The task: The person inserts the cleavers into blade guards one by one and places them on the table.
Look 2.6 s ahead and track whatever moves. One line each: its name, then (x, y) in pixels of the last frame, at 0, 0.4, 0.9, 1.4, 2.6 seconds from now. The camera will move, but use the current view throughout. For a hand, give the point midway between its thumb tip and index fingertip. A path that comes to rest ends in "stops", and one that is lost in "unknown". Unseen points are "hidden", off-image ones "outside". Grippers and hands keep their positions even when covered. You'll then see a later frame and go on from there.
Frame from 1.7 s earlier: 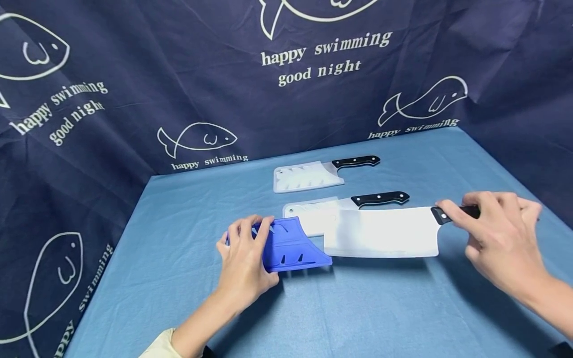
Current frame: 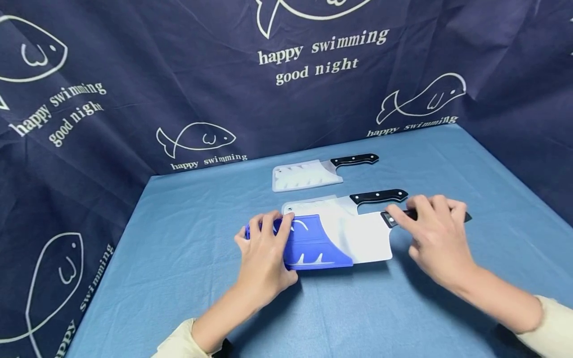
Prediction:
blue blade guard: (298, 243) (316, 237) (315, 242) (316, 244) (329, 274)
cleaver with black handle: (363, 238) (335, 232) (335, 238) (335, 240) (344, 271)
left hand: (299, 243) (316, 238) (315, 244) (317, 246) (327, 275)
right hand: (411, 223) (386, 220) (382, 224) (383, 225) (376, 253)

